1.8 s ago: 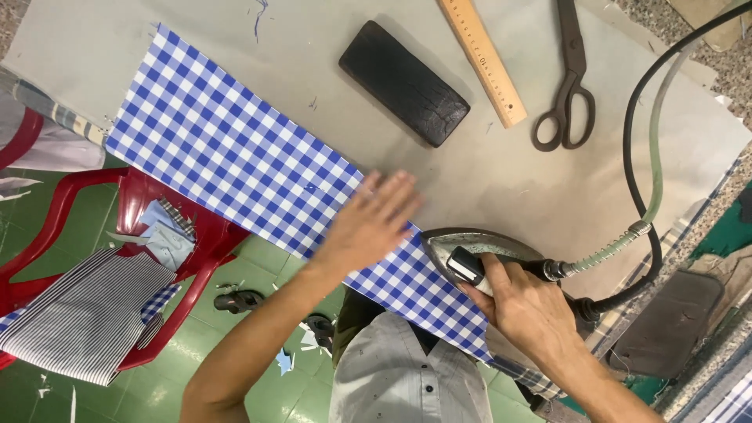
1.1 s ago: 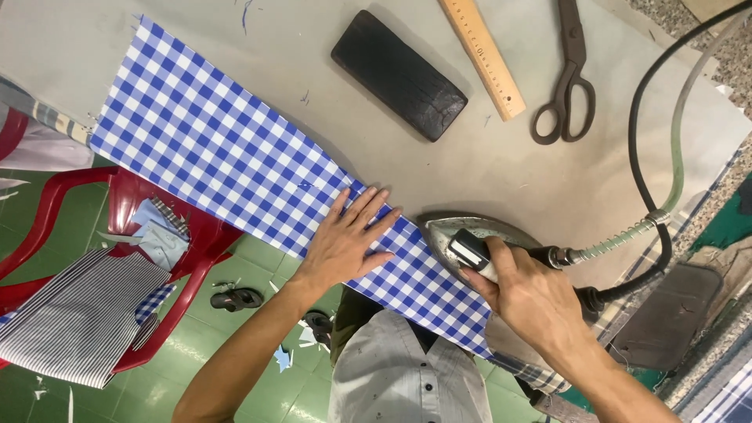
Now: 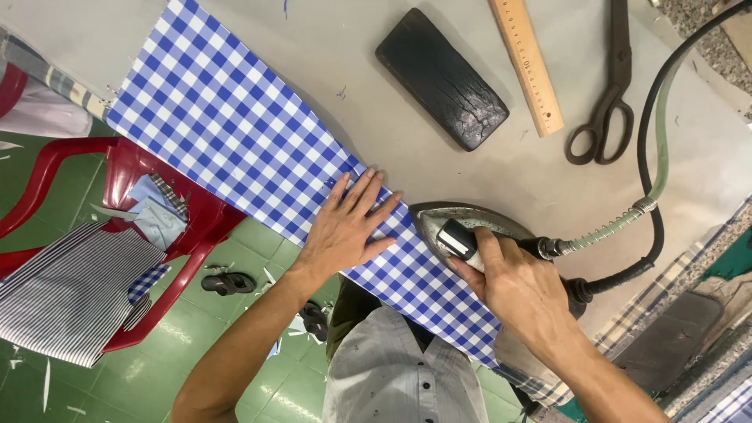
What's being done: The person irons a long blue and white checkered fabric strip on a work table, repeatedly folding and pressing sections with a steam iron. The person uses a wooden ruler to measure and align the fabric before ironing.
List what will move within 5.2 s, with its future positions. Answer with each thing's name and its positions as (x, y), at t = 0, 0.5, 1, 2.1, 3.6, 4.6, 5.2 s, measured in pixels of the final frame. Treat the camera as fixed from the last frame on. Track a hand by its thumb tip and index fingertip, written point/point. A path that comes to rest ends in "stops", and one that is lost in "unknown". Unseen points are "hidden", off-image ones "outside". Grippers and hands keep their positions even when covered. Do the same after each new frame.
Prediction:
steam iron: (482, 244) (474, 238) (466, 229) (465, 231) (451, 227) stops
black rectangular pressing block: (442, 79) (442, 79) (442, 79) (442, 79) (561, 331) (487, 313) hidden
blue and white checkered fabric strip: (300, 186) (297, 188) (293, 189) (290, 184) (326, 206) (307, 209) (295, 192)
left hand: (400, 240)/(403, 195) (370, 214)/(370, 167) (362, 210)/(365, 162) (367, 221)/(373, 174) (368, 216)/(374, 174) (346, 195)/(353, 155) (341, 191)/(347, 150)
right hand: (457, 263)/(478, 233) (445, 257)/(469, 227) (430, 249)/(462, 215) (433, 251)/(462, 214) (552, 366)/(591, 324) (491, 295)/(492, 262) (416, 231)/(448, 202)

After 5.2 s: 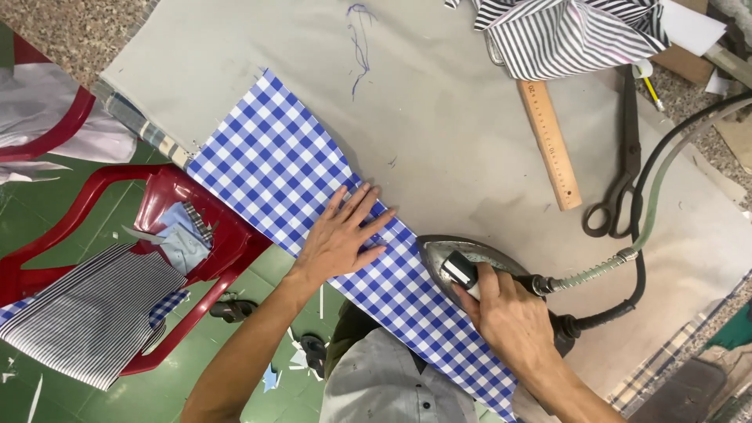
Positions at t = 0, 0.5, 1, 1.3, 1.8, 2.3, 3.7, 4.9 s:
steam iron: (484, 280) (479, 279) (465, 263) (477, 275) (483, 281) (487, 283) (477, 270) (453, 248)
left hand: (387, 246)/(395, 210) (383, 242)/(391, 206) (379, 236)/(384, 197) (370, 228)/(376, 192) (401, 272)/(410, 228) (401, 274)/(411, 232) (375, 240)/(382, 200) (351, 213)/(355, 173)
right hand: (456, 289)/(485, 265) (451, 295)/(479, 261) (432, 278)/(460, 242) (446, 292)/(474, 254) (472, 321)/(491, 277) (464, 308)/(480, 262) (449, 283)/(472, 252) (423, 258)/(450, 226)

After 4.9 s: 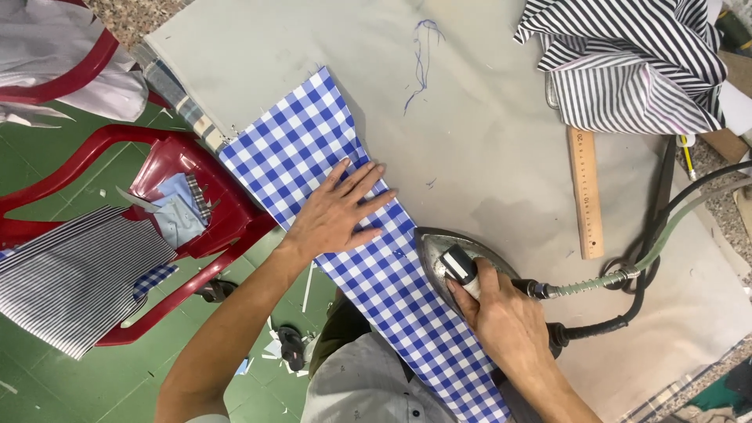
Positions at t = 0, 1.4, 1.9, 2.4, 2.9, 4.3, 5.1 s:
steam iron: (476, 280) (462, 253) (464, 263) (464, 263) (464, 263) (459, 257) (447, 237)
black rectangular pressing block: hidden hidden (528, 398) (498, 353) (513, 359) hidden hidden
left hand: (385, 230)/(396, 191) (385, 225)/(396, 194) (388, 229)/(399, 194) (386, 229)/(399, 196) (385, 225)/(397, 191) (371, 204)/(385, 167) (351, 180)/(362, 137)
right hand: (453, 288)/(483, 261) (432, 260)/(461, 232) (509, 422)/(546, 390) (482, 366)/(504, 340) (464, 377)/(475, 371) (428, 259)/(460, 233) (414, 237)/(449, 212)

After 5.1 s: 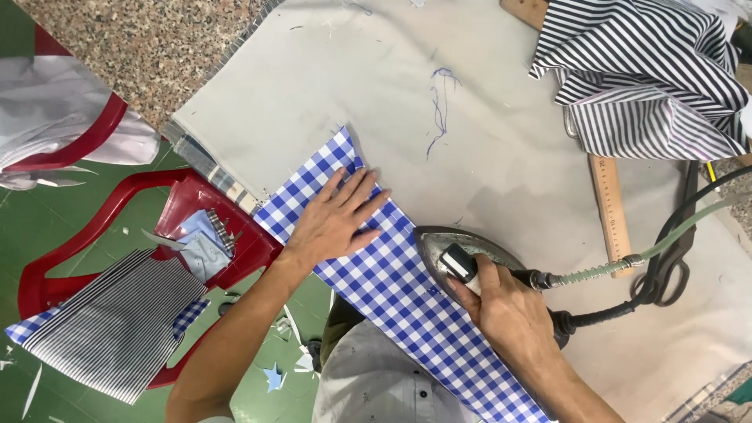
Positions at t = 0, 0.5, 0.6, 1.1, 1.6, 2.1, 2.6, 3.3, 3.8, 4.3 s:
steam iron: (479, 275) (481, 275) (479, 274) (462, 255) (463, 255) (462, 254) (465, 256) (463, 255) (462, 256) (458, 250)
left hand: (382, 232)/(390, 191) (383, 228)/(390, 190) (383, 229)/(390, 190) (384, 235)/(390, 191) (364, 203)/(355, 165) (341, 175)/(331, 134) (361, 305)/(376, 294) (389, 229)/(394, 188) (378, 223)/(384, 183) (377, 221)/(384, 180)
right hand: (452, 287)/(482, 257) (454, 287)/(481, 255) (451, 287)/(480, 255) (432, 265)/(462, 236) (433, 265)/(462, 236) (434, 265)/(463, 237) (438, 265)/(464, 240) (432, 265)/(462, 235) (433, 266)/(462, 235) (428, 260)/(457, 229)

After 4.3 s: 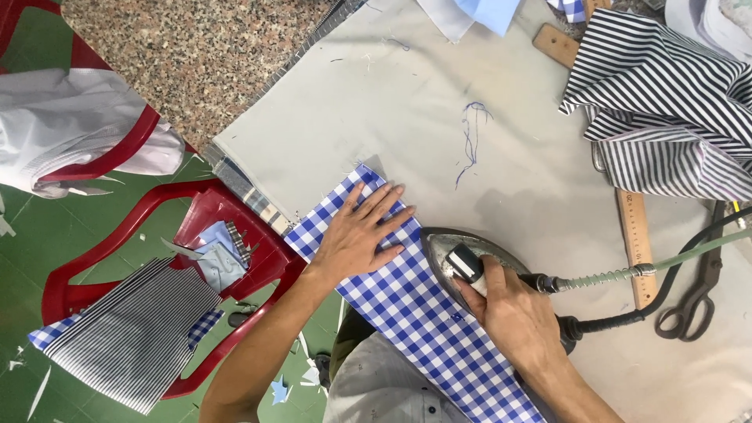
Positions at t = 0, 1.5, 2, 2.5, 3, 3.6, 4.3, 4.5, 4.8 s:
steam iron: (485, 277) (468, 258) (464, 253) (459, 248) (452, 236) (445, 223) (435, 212) (435, 211) (429, 202)
left hand: (407, 247)/(416, 207) (393, 232)/(401, 192) (385, 224)/(391, 183) (385, 222)/(390, 182) (383, 222)/(387, 180) (379, 217)/(383, 175) (371, 209)/(373, 163) (370, 206)/(369, 160) (370, 205)/(365, 156)
right hand: (458, 288)/(487, 259) (442, 267)/(472, 240) (439, 263)/(470, 236) (434, 258)/(466, 228) (429, 241)/(456, 223) (421, 226)/(448, 210) (409, 215)/(439, 197) (409, 216)/(440, 196) (403, 205)/(433, 187)

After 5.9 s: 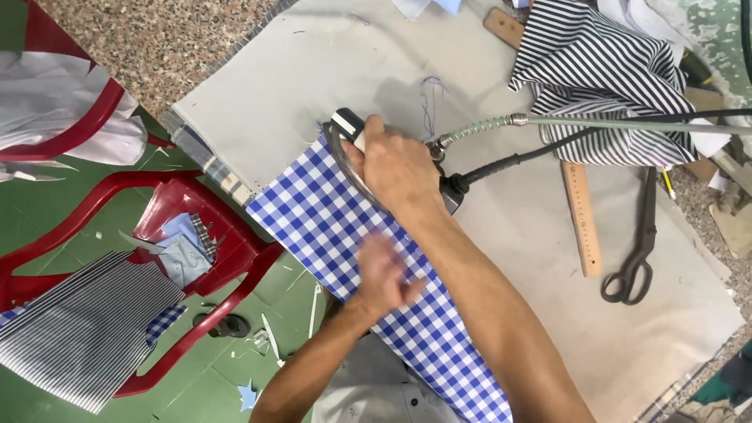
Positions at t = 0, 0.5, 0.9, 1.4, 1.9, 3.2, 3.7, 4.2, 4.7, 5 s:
steam iron: (382, 168) (383, 171) (378, 169) (356, 121) (501, 218) (534, 359) (520, 328) (560, 339) (626, 386) (621, 383)
black rectangular pressing block: (464, 310) (453, 292) (444, 279) (410, 253) (327, 134) (354, 106) stops
left hand: (425, 287)/(401, 268) (510, 409)/(518, 381) (457, 305)/(469, 284) (426, 280)/(428, 273) (317, 164)/(354, 132) (444, 322)/(452, 287) (441, 316)/(445, 280) (441, 314)/(445, 278) (468, 350)/(474, 308) (466, 348)/(470, 305)
right hand: (344, 148)/(372, 143) (346, 149)/(377, 149) (339, 150)/(374, 149) (307, 105)/(341, 102) (477, 193)/(506, 204) (503, 366)/(520, 340) (491, 335)/(507, 314) (537, 342)/(560, 325) (628, 389)/(657, 374) outside/(657, 410)

